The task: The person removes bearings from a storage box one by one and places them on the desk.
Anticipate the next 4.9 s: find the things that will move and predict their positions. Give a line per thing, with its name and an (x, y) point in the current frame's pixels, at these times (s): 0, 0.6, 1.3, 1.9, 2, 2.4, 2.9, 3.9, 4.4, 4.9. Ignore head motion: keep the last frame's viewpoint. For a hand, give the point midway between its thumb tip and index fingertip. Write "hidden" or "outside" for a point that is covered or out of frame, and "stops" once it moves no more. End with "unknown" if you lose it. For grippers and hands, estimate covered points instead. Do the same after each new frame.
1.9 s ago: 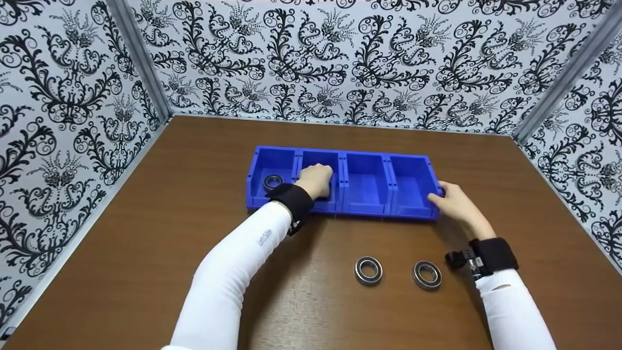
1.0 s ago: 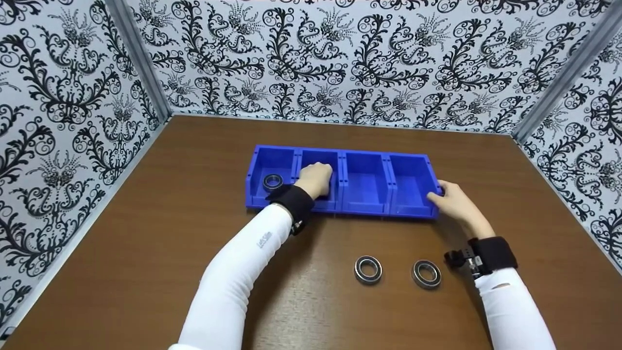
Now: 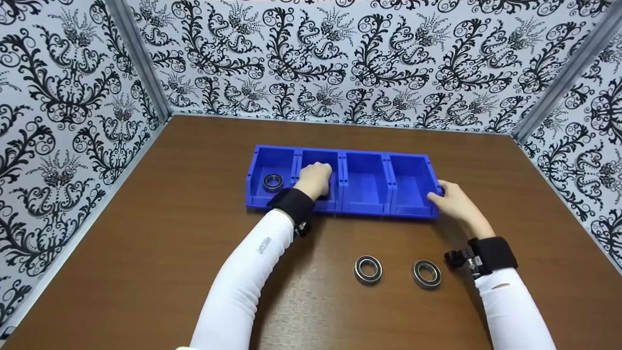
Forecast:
steel ball bearing with black seal: (322, 193) hidden hidden hidden hidden hidden hidden (331, 171) (331, 175) (330, 180)

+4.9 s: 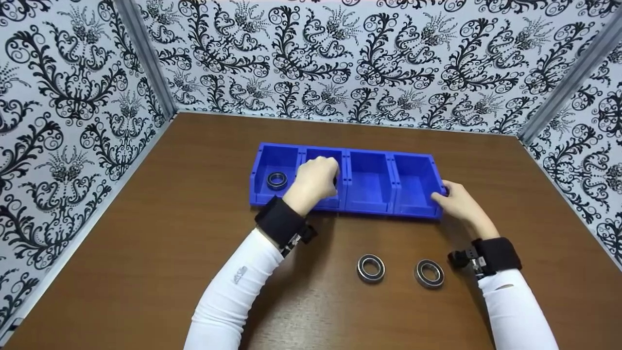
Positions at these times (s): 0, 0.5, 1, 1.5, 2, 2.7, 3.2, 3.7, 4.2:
steel ball bearing with black seal: (333, 179) (332, 185) (331, 192) (330, 198) (327, 204) (324, 215) (323, 225) (322, 233) (322, 239)
left hand: (335, 188) (333, 194) (334, 199) (332, 205) (331, 209) (323, 224) (325, 236) (327, 244) (328, 248)

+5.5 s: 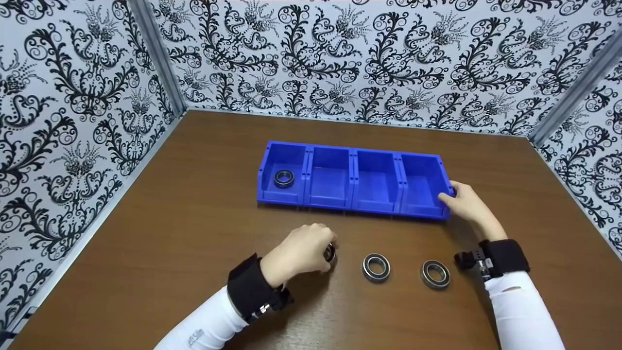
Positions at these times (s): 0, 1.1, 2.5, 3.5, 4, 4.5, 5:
left hand: (330, 261) (330, 266) (331, 267) (330, 266) (330, 264) (324, 256) (316, 237)

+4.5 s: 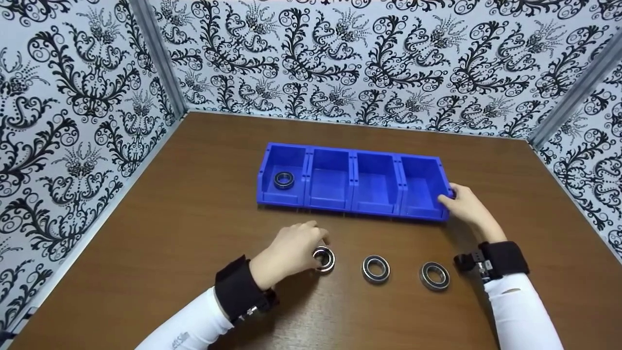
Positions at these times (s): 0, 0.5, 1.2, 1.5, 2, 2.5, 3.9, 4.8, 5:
left hand: (324, 257) (316, 238) (308, 212) (305, 203) (301, 192) (294, 181) stops

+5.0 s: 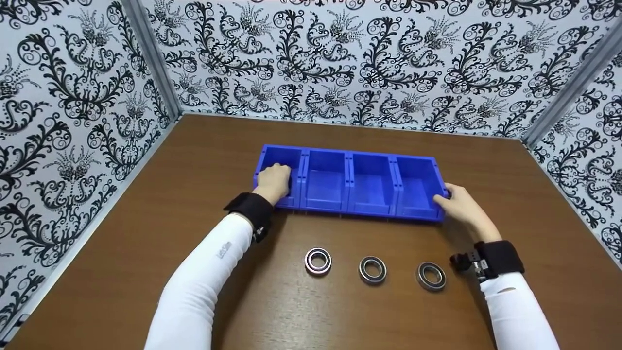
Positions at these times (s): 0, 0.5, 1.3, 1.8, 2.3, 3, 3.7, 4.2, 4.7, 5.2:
steel ball bearing with black seal: hidden (284, 188) (285, 184) (287, 179) (288, 175) (285, 172) (286, 170) (287, 167) stops

